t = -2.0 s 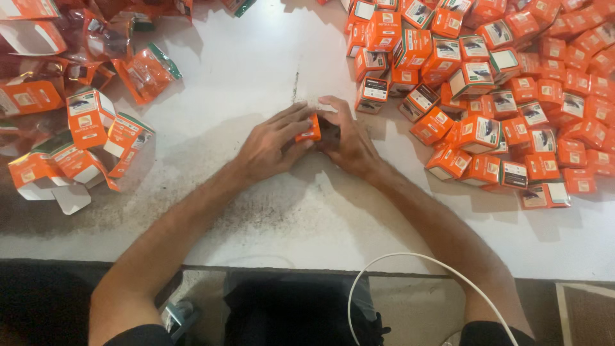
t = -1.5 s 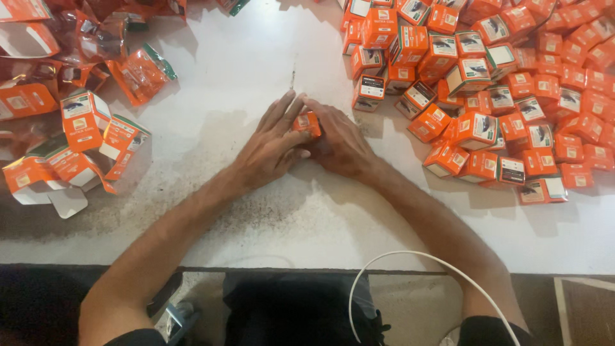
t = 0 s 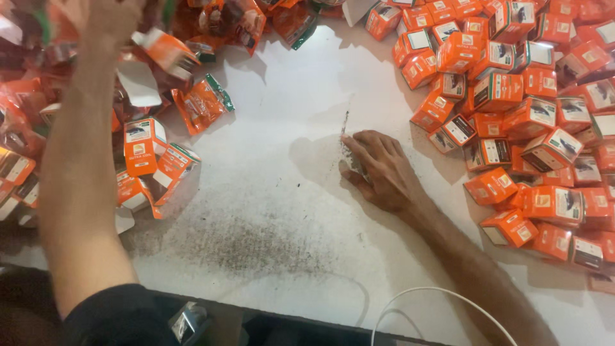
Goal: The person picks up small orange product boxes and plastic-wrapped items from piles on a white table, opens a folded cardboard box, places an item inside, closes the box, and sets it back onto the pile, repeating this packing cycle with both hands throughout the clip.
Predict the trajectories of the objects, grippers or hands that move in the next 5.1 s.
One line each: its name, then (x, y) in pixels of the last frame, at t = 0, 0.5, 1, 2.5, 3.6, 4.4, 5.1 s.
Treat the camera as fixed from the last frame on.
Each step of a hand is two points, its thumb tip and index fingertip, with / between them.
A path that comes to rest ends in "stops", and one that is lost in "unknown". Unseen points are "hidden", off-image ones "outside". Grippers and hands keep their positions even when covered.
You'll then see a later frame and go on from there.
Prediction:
orange product box: hidden hidden hidden (367, 194) (365, 197) (365, 203) (368, 210)
plastic-wrapped orange item: hidden hidden hidden (334, 132) (360, 198) (364, 206) hidden
right hand: (346, 174)/(346, 138) (351, 172)/(349, 134) (350, 170)/(351, 133) (364, 219)/(372, 194) (366, 221)/(385, 186) (364, 223)/(372, 206) (366, 225)/(380, 196)

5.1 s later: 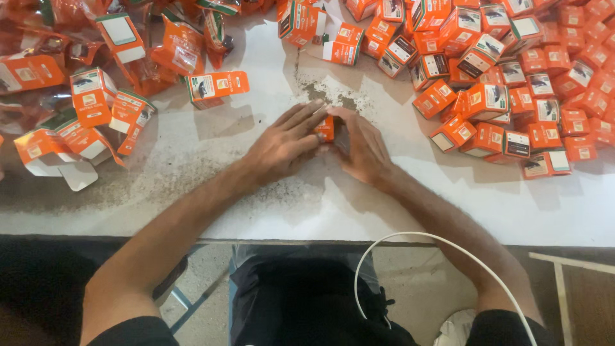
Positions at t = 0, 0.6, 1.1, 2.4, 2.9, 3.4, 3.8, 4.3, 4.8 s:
orange product box: (325, 128) (414, 27) stops
orange product box: (217, 86) (283, 117) (320, 121) (318, 122) (320, 123) (330, 125) (350, 91) (400, 58) (400, 58)
orange product box: (344, 44) (344, 44) (344, 44) (344, 44) (344, 44) (344, 44) (344, 44) (357, 95) (325, 109)
plastic-wrapped orange item: hidden hidden (233, 53) (313, 128) (312, 129) hidden hidden hidden hidden
left hand: (320, 151)/(316, 140) (279, 129)/(276, 101) (243, 83)/(248, 55) (318, 123)/(314, 114) (315, 124)/(319, 110) (316, 140)/(316, 132) (291, 111)/(297, 91) (343, 85)/(344, 60) (295, 48)/(324, 13)
right hand: (327, 147)/(333, 112) (311, 152)/(318, 105) (320, 145)/(325, 109) (320, 146)/(328, 117) (323, 146)/(331, 127) (325, 148)/(340, 119) (339, 114)/(362, 76) (339, 112)/(371, 71) (328, 131)/(338, 96)

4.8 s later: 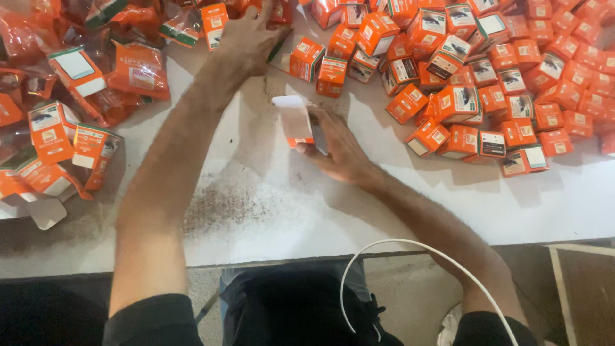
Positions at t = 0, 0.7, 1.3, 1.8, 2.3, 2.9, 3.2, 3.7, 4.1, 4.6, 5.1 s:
orange product box: (296, 123) (293, 137) (293, 132) (289, 133) (286, 136) (296, 143) (290, 140) (312, 110) (402, 59) hidden hidden
orange product box: (305, 59) (305, 59) (305, 59) (305, 59) (305, 59) (305, 59) (305, 59) (305, 59) (327, 101) (306, 126) (301, 137)
plastic-wrapped orange item: (274, 38) (241, 99) (291, 140) (289, 139) (284, 142) hidden hidden hidden hidden hidden hidden
plastic-wrapped orange item: hidden (263, 23) (263, 23) (263, 23) (263, 23) (263, 23) (263, 23) (263, 23) (263, 23) (280, 18) (267, 100)
left hand: (261, 62)/(287, 26) (241, 115)/(242, 99) (295, 156)/(294, 133) (281, 132)/(277, 107) (268, 142)/(274, 123) (294, 159)/(298, 133) (289, 152)/(290, 141) (277, 131)/(278, 116) (313, 110)/(315, 101) (257, 37)/outside (261, 106)/(260, 89)
right hand: (299, 147)/(305, 111) (298, 165)/(301, 130) (301, 163)/(299, 131) (302, 163)/(300, 125) (302, 160)/(288, 133) (301, 160)/(307, 129) (305, 157)/(315, 129) (320, 121)/(329, 90) (336, 115)/(352, 70) (302, 147)/(309, 107) (299, 160)/(304, 127)

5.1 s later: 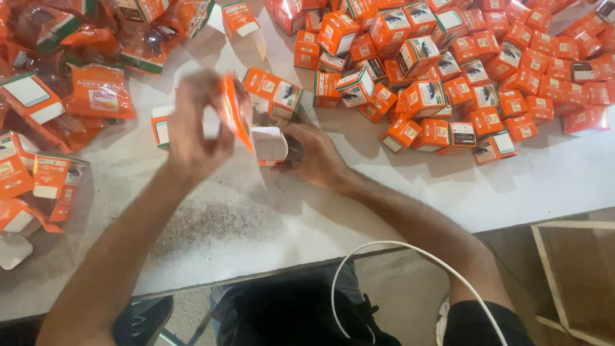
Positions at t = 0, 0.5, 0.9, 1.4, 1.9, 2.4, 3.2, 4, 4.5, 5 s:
orange product box: (270, 146) (256, 149) (256, 143) (258, 135) (261, 137) (264, 142) (332, 20) hidden hidden hidden
orange product box: (273, 92) (273, 92) (273, 92) (273, 92) (273, 92) (273, 92) (274, 97) (294, 131) (290, 144) (282, 143)
plastic-wrapped orange item: (234, 111) (268, 161) (254, 140) (259, 139) hidden hidden hidden hidden hidden hidden
plastic-wrapped orange item: hidden hidden hidden hidden hidden hidden hidden (173, 23) (198, 43) (196, 102)
left hand: (229, 117)/(225, 100) (267, 171)/(270, 147) (256, 140)/(260, 132) (261, 132)/(261, 128) (266, 135)/(259, 134) (264, 155)/(265, 137) (275, 137)/(262, 92) (235, 67)/(226, 32) (237, 71)/(220, 35) (209, 111)/(194, 82)
right hand: (276, 168)/(277, 134) (278, 167)/(269, 133) (271, 166)/(272, 129) (273, 163)/(268, 128) (276, 160)/(272, 135) (275, 157)/(286, 128) (322, 93)/(395, 25) (277, 158)/(290, 104) (278, 164)/(279, 120) (274, 170)/(279, 112)

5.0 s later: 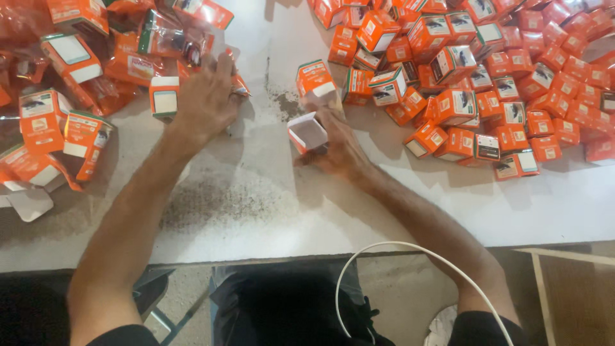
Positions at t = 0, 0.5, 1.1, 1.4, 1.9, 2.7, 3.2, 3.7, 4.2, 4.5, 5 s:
orange product box: (307, 134) (309, 138) (302, 120) (298, 122) (297, 121) (299, 129) (326, 96) outside stops
orange product box: (315, 82) (315, 82) (315, 82) (315, 82) (315, 82) (315, 82) (315, 82) (314, 81) (300, 117) (299, 120) (305, 114)
plastic-wrapped orange item: (231, 82) (306, 137) (302, 127) (298, 128) (295, 126) hidden hidden hidden hidden hidden hidden
plastic-wrapped orange item: (173, 38) (173, 38) (173, 38) (173, 38) (173, 38) (173, 38) (173, 38) (173, 38) (184, 39) (270, 92) (300, 117)
left hand: (241, 93)/(231, 62) (299, 158)/(299, 149) (308, 131)/(309, 121) (294, 123)/(291, 104) (285, 123)/(297, 112) (297, 140)/(299, 128) (278, 120)/(277, 95) (315, 110)/(311, 72) (203, 76)/(216, 39) (262, 109)/(268, 83) (303, 138)/(304, 117)
right hand: (297, 159)/(311, 102) (307, 153)/(308, 123) (307, 151)/(307, 113) (300, 150)/(306, 115) (303, 148)/(300, 115) (307, 147)/(316, 118) (327, 116)/(356, 76) (317, 133)/(356, 81) (301, 141)/(306, 104) (301, 146)/(307, 117) (305, 144)/(307, 114)

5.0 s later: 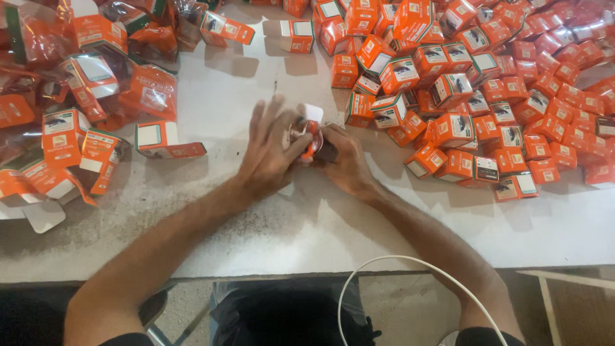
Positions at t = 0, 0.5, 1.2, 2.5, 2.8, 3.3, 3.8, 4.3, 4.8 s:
orange product box: (165, 139) (165, 139) (165, 139) (165, 139) (165, 139) (300, 147) (295, 148) (300, 139) (295, 139)
orange product box: (309, 135) (306, 133) (305, 132) (311, 139) (334, 111) hidden hidden hidden hidden
plastic-wrapped orange item: (150, 91) (150, 91) (150, 91) (150, 91) (150, 91) (150, 91) (174, 87) (300, 148) (295, 146)
left hand: (307, 157)/(309, 138) (298, 137)/(296, 118) (304, 125)/(305, 124) (298, 157)/(302, 151) (250, 162)/(257, 126) (280, 191)/(292, 149) (201, 97)/(187, 73) (294, 159)/(301, 138) (292, 143)/(285, 121)
right hand: (309, 162)/(311, 134) (308, 160)/(315, 129) (316, 155)/(311, 123) (315, 156)/(322, 115) (329, 128)/(347, 93) (297, 179)/(307, 125) (297, 168)/(303, 132) (307, 164)/(307, 132) (304, 167)/(310, 128)

